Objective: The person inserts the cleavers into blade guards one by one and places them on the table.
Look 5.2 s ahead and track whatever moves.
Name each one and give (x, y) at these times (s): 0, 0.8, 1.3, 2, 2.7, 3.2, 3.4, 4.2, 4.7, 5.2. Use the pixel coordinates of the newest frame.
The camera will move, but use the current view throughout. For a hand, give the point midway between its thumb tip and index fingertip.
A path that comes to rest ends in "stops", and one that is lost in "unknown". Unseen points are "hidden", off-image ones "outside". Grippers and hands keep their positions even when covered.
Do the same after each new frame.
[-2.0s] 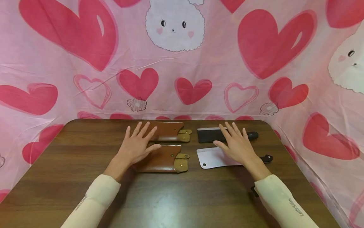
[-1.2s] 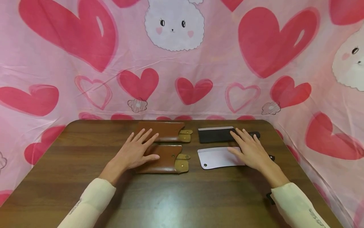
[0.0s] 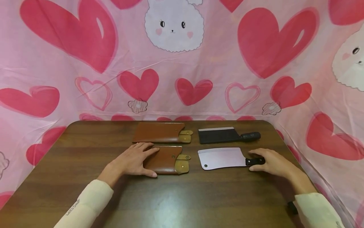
silver cleaver with black handle: (233, 158) (233, 157) (233, 155) (227, 150) (221, 149) (219, 147) (217, 146) (211, 146) (209, 146) (207, 147)
brown leather blade guard: (161, 160) (161, 160) (162, 158) (160, 151) (160, 150) stops
left hand: (157, 163) (157, 164) (158, 162) (157, 156) (158, 155) (159, 154) stops
right hand: (250, 162) (255, 165) (256, 162) (250, 157) (245, 156) (242, 154) (241, 153) (234, 152) (233, 153) (230, 153)

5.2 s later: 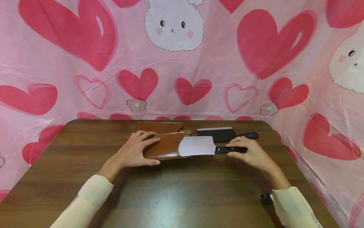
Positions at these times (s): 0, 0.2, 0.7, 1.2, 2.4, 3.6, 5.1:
silver cleaver with black handle: (205, 146) (203, 146) (199, 145) (196, 146) (192, 147) stops
brown leather blade guard: (160, 146) (161, 145) (163, 145) (165, 146) (167, 147) (168, 146) (170, 149)
left hand: (159, 152) (159, 151) (162, 151) (163, 151) (165, 152) (167, 151) (169, 153)
right hand: (228, 152) (226, 152) (222, 151) (218, 151) (210, 152) (207, 152) (205, 154)

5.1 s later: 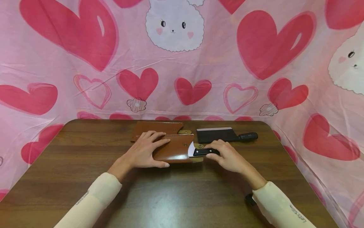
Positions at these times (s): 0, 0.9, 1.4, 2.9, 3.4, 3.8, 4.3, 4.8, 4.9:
silver cleaver with black handle: (192, 150) (193, 155) (193, 158) (192, 162) stops
brown leather blade guard: (170, 149) (172, 153) (172, 156) (171, 159) stops
left hand: (169, 153) (170, 157) (170, 160) (171, 164) (169, 161) (168, 154) (165, 144) (164, 137) (164, 136)
right hand: (205, 154) (206, 160) (206, 163) (204, 165) (205, 165) (210, 155) (222, 141) (226, 135) (227, 135)

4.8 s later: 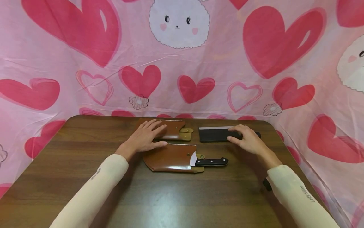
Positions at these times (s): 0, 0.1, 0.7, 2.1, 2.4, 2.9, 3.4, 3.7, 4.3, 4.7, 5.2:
black cleaver: (224, 134) (224, 134) (224, 134) (226, 134) (226, 134) (226, 134) (226, 134) (227, 134) (225, 131) (224, 129) (224, 127)
left hand: (166, 135) (166, 134) (168, 129) (172, 133) (173, 132) (175, 130) (174, 130) (174, 130) stops
right hand: (229, 135) (230, 135) (230, 134) (241, 139) (241, 139) (242, 138) (243, 139) (243, 139) (242, 136) (241, 134) (242, 132)

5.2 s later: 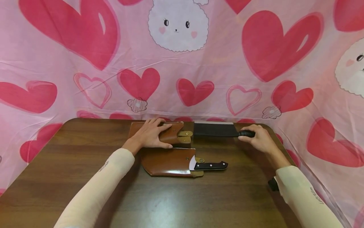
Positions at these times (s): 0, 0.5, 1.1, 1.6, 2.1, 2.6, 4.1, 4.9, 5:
black cleaver: (224, 130) (218, 130) (216, 131) (214, 132) (212, 132) (210, 133) (204, 133) stops
right hand: (241, 135) (236, 135) (234, 136) (231, 136) (229, 137) (227, 137) (221, 137) stops

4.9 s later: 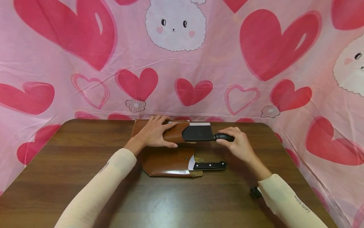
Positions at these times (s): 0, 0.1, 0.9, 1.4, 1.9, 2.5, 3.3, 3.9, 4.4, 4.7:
black cleaver: (202, 132) (202, 132) (200, 133) (198, 134) (196, 134) (194, 134) (196, 137) stops
brown leather blade guard: (166, 134) (166, 134) (168, 134) (169, 134) (170, 134) (171, 134) (173, 134) (175, 134) stops
right hand: (218, 137) (218, 138) (215, 138) (212, 139) (209, 138) (205, 138) (199, 138) stops

